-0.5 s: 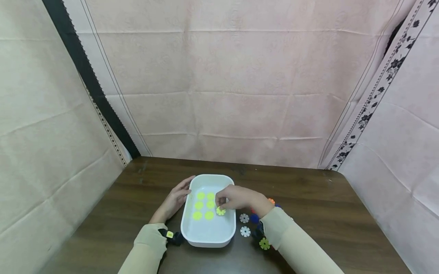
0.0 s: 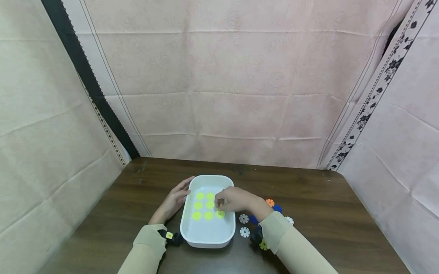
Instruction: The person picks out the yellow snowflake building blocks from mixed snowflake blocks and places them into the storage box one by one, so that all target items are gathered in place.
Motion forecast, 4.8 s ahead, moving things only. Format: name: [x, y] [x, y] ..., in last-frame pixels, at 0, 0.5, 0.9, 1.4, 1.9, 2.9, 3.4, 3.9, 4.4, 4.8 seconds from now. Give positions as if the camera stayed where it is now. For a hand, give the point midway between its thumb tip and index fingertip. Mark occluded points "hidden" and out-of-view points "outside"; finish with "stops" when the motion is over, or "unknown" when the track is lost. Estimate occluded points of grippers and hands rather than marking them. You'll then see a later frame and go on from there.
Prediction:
right hand: [215, 209] [213, 209] [215, 206] [229, 203] [255, 212] [263, 241] [262, 243] [262, 243] [262, 242] [263, 239]

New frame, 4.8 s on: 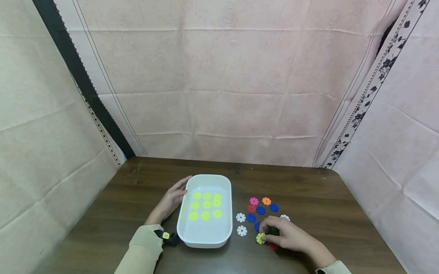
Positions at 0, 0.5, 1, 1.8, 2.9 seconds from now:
yellow snowflake block: [261, 238] [258, 231] [246, 220] [202, 224] [192, 224]
right hand: [260, 237] [258, 230] [246, 220] [199, 221] [192, 221]

